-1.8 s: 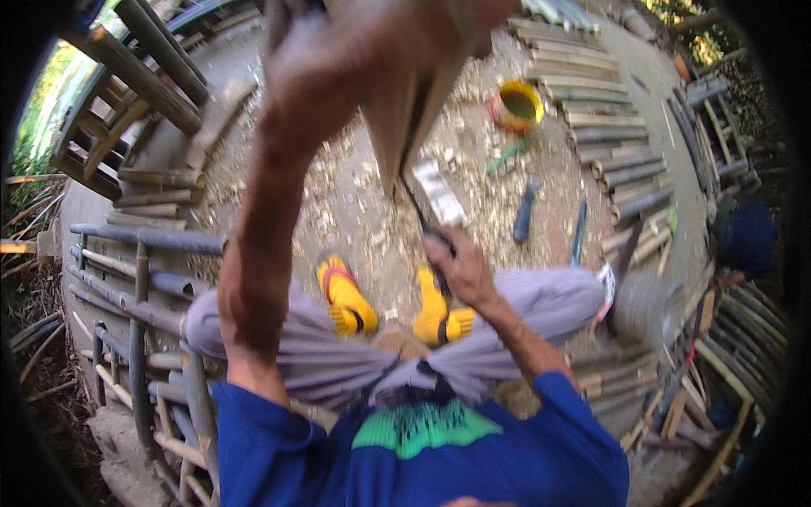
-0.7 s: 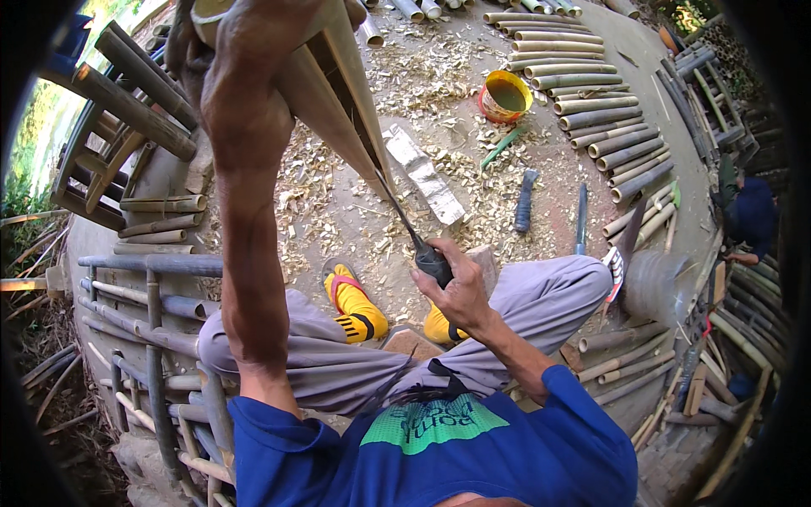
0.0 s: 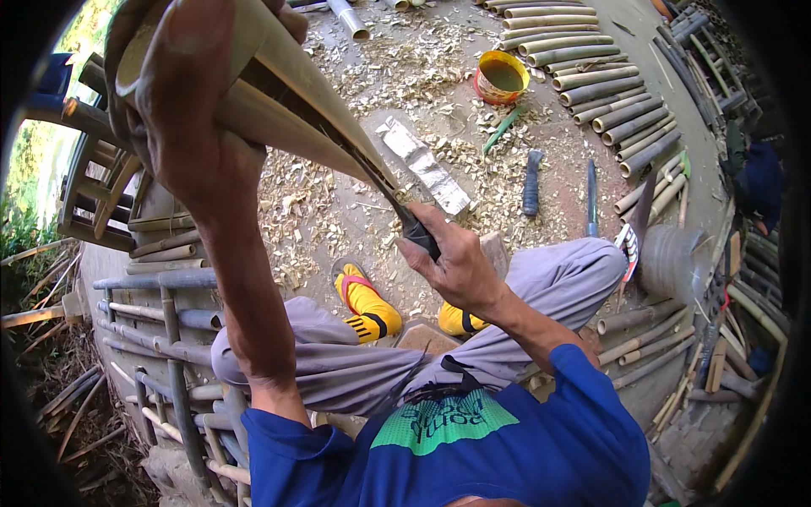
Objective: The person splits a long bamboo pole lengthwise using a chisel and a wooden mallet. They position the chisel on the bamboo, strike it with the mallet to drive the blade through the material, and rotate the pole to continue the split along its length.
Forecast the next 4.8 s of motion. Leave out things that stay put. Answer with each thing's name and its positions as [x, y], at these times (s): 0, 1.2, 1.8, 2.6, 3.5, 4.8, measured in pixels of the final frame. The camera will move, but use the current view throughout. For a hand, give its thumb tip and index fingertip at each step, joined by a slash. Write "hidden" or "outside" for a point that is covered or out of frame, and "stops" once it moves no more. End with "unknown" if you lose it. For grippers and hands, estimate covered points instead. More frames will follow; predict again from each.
split bamboo pole: [289, 104] [293, 111] [317, 68] [367, 118] [329, 97] [270, 134]
short black-handled carving knife: [405, 218] [589, 174] [560, 216] stops
long knife with grey handle: [592, 203] [592, 203] [587, 200] [453, 231] [444, 228] [430, 233]
left hand: [158, 30]/outside [108, 46]/outside outside outside outside [126, 69]/outside
right hand: [405, 242]/[413, 212] [579, 188]/[587, 188] [586, 225]/[601, 214] [470, 292]/[484, 270] [453, 275]/[467, 260] [443, 272]/[459, 254]

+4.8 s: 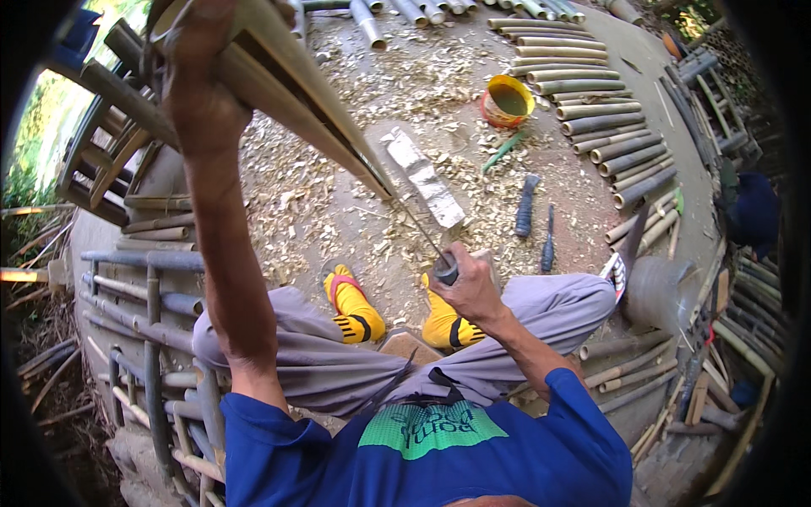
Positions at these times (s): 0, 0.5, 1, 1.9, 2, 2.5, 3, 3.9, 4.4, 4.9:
split bamboo pole: [302, 101] [295, 101] [286, 101] [278, 114] [269, 117] [278, 129] [196, 204] [240, 242] [249, 210] [295, 172]
long knife with grey handle: [426, 237] [428, 235] [423, 241] [606, 235] [630, 210] [577, 229] stops
left hand: [194, 9]/outside [126, 85]/outside [112, 104]/outside [106, 67]/outside [101, 74]/[168, 2] [312, 114]/[282, 88] unknown
right hand: [434, 278]/[451, 261] [446, 280]/[457, 268] [444, 287]/[457, 272] [590, 242]/[602, 211] [620, 219]/[631, 205] [570, 258]/[582, 255] [496, 233]/[504, 214] [404, 249]/[397, 231] [452, 233]/[451, 220] [618, 261]/[639, 253]

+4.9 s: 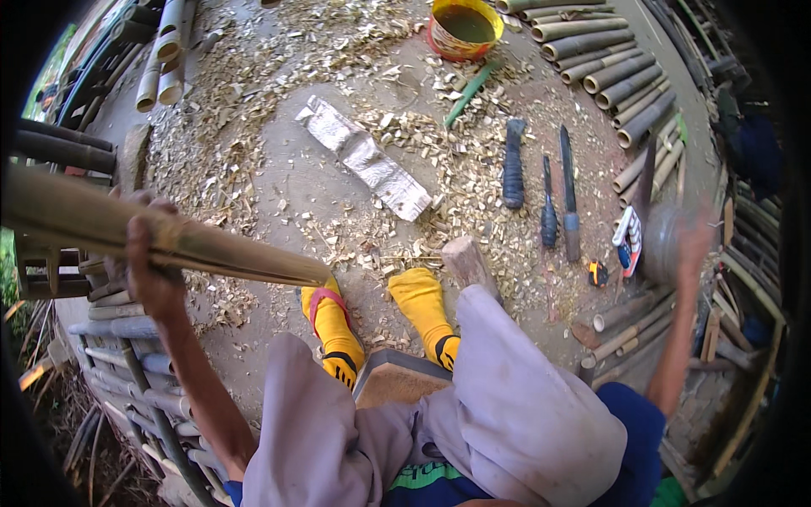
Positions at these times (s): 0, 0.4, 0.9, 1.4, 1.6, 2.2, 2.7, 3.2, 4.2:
split bamboo pole: [171, 241] [294, 154] [581, 186] [584, 233] [594, 202] [641, 144] stops
left hand: [134, 225]/[134, 194] [291, 129]/[299, 108] [330, 229]/[327, 204] [332, 249]/[329, 231] [324, 251]/[320, 234] [326, 265]/[323, 253] [353, 276]/[350, 266] [334, 284]/[331, 274] [316, 306]/[312, 299]
right hand: [635, 221]/[659, 209] [382, 310]/[386, 265] [512, 252]/[519, 244] [545, 267]/[531, 267] [560, 223]/[550, 229] [567, 203]/[579, 193] [416, 235]/[418, 203] [402, 218]/[403, 172] [404, 214]/[407, 176]

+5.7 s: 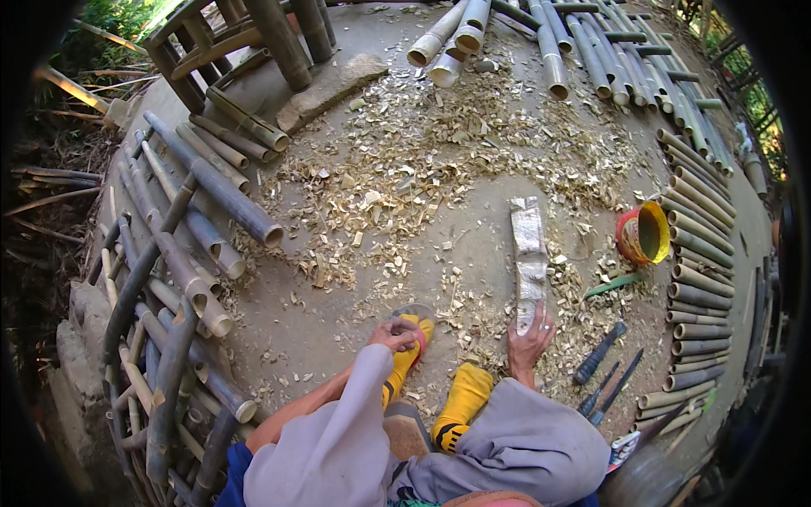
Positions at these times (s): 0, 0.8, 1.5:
left hand: [415, 335]/[413, 328] [367, 277]/[366, 270] [371, 291]/[371, 287]

